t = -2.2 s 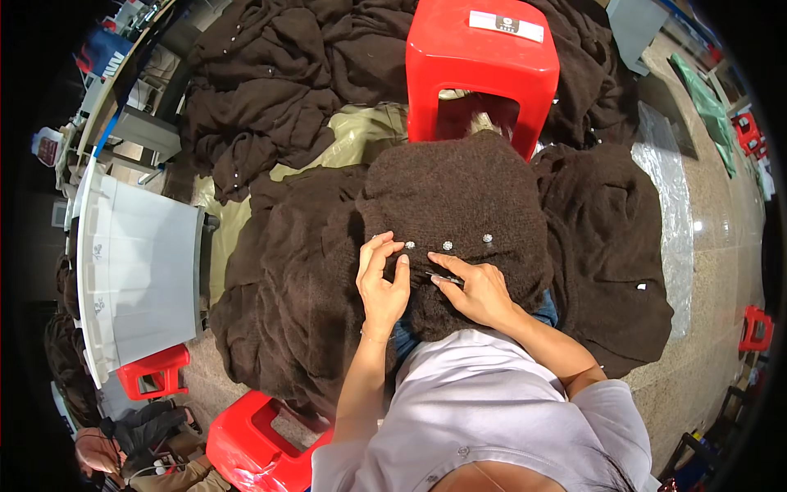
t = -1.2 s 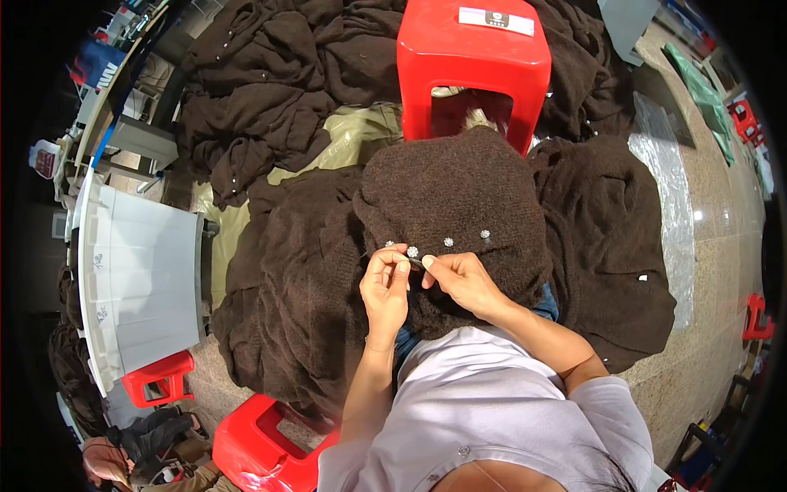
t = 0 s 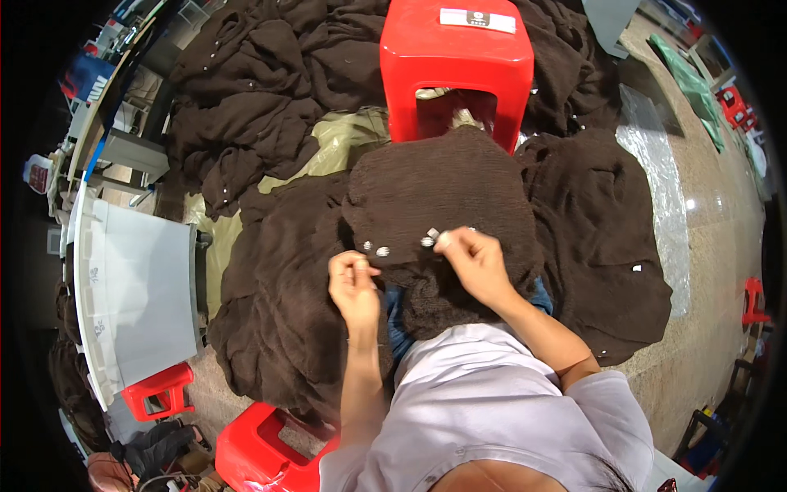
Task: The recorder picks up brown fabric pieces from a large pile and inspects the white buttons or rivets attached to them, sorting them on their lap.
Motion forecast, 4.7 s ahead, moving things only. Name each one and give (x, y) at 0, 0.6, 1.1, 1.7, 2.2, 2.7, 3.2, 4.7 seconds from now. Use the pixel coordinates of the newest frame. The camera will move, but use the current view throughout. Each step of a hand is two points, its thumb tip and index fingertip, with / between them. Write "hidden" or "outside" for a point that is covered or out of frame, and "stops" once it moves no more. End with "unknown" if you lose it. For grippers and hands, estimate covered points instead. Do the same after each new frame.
small metal thread snips: (435, 235) (465, 237) (462, 247) (458, 254) (444, 256) (439, 256) (505, 247) (472, 248)
left hand: (363, 260)/(364, 260) (422, 254)/(418, 249) (434, 259)/(419, 243) (438, 256)/(426, 254) (426, 257)/(424, 258) (425, 259)/(425, 260) (419, 254)/(416, 250) (459, 247)/(460, 244)
right hand: (446, 236)/(442, 245) (474, 233)/(462, 250) (470, 245)/(460, 259) (465, 251)/(460, 265) (450, 251)/(450, 276) (443, 251)/(444, 280) (508, 237)/(491, 265) (480, 245)/(471, 273)

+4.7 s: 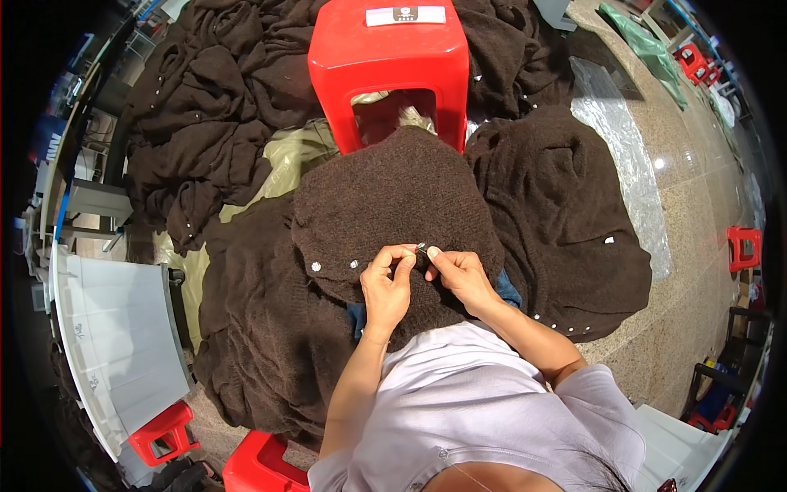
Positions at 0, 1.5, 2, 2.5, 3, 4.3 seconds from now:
small metal thread snips: (425, 252) (610, 141) (767, 218) hidden hidden (401, 259)
brown buttoned knit cardigan: (396, 212) (429, 206) (532, 226) (597, 198) (730, 186) (511, 210)
left hand: (412, 254)/(412, 251) (357, 213)/(359, 204) (382, 279)/(390, 255) (504, 36)/(521, 43) unknown
right hand: (432, 248)/(429, 278) (554, 135)/(547, 104) unknown

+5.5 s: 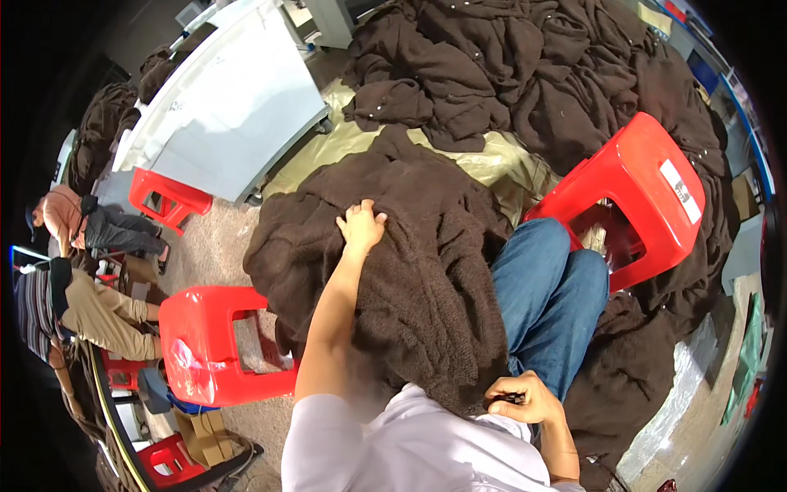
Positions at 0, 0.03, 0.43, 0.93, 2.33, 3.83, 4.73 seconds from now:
small metal thread snips: (508, 397) (509, 397) (529, 367) hidden hidden (516, 277) (561, 206)
brown buttoned knit cardigan: (412, 277) (414, 275) (430, 278) (437, 299) (399, 207) (498, 330) (477, 268)
left hand: (383, 214)/(369, 203) (383, 212)/(367, 204) (427, 209)/(426, 200) (436, 334)/(430, 304) (185, 124)/(195, 80) (464, 305)/(510, 301) (436, 207)/(463, 191)
right hand: (485, 410)/(489, 400) (487, 409)/(491, 399) (518, 361)/(516, 359) (519, 326)/(526, 310) (596, 165)/(598, 165) (500, 307)/(475, 257) (507, 242)/(501, 194)

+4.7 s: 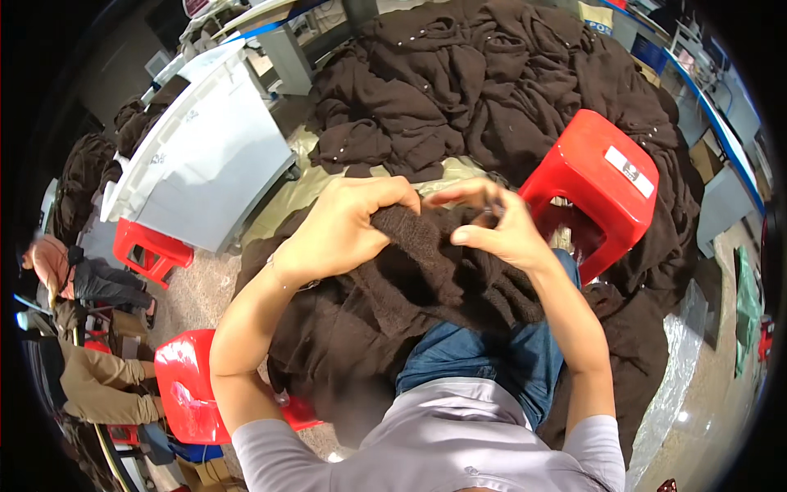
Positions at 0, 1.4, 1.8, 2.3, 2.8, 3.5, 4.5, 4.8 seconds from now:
small metal thread snips: (494, 207) (450, 250) hidden hidden hidden hidden (521, 353) (486, 320)
brown buttoned knit cardigan: (430, 271) (448, 302) (504, 309) (485, 316) (509, 301) (542, 234) (499, 275) (503, 276)
left hand: (388, 226)/(407, 209) (432, 314)/(431, 305) (424, 329)/(424, 317) (423, 305)/(418, 294) (411, 283)/(426, 272) (446, 284)/(469, 280) (455, 313)/(455, 306) (453, 309)/(456, 308)
right hand: (453, 245)/(443, 207) (451, 257)/(463, 246) (616, 357)/(618, 364) (556, 316)/(556, 310) (530, 351)/(535, 331) (649, 310)/(654, 284) (512, 346)/(511, 337) (497, 316)/(480, 331)

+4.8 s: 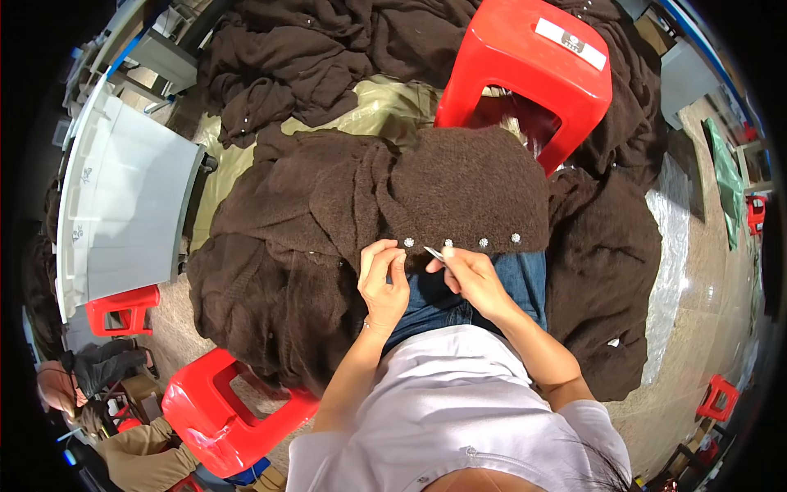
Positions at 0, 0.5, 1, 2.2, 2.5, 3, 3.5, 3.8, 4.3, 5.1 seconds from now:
small metal thread snips: (437, 256) (416, 259) (419, 262) (415, 255) (421, 250) (422, 251) (421, 245) (425, 245) (425, 244) (415, 252)
right hand: (448, 248)/(435, 269) (424, 251)/(421, 280) (428, 254)/(424, 283) (422, 252)/(422, 274) (427, 249)/(424, 270) (418, 253)/(418, 241) (417, 247)/(419, 237) (418, 246)/(420, 236) (417, 244)/(421, 236) (421, 249)/(421, 271)

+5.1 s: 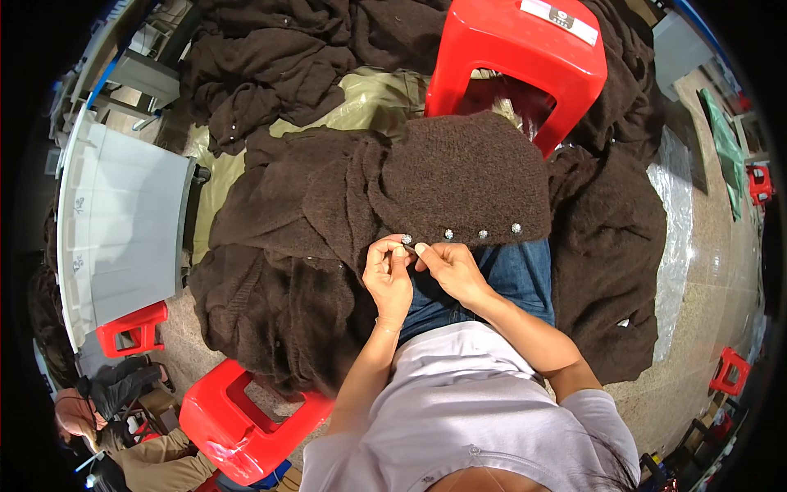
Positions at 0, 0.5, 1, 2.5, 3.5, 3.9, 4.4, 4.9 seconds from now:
small metal thread snips: (413, 250) (414, 247) (489, 252) (456, 266) (514, 239) stops
brown buttoned knit cardigan: (443, 184) (443, 183) (452, 188) (459, 187) stops
left hand: (401, 246)/(401, 246) (401, 248)/(402, 246) (395, 249)/(391, 246) (428, 249)/(427, 249) (476, 248)/(471, 232) (478, 239)/(475, 230) (461, 223)/(463, 226) (469, 230)/(472, 229)
right hand: (419, 246)/(421, 268) (419, 241)/(419, 267) (495, 240)/(476, 268) (465, 259)/(459, 288) (501, 235)/(506, 268) (504, 236)/(510, 276) stops

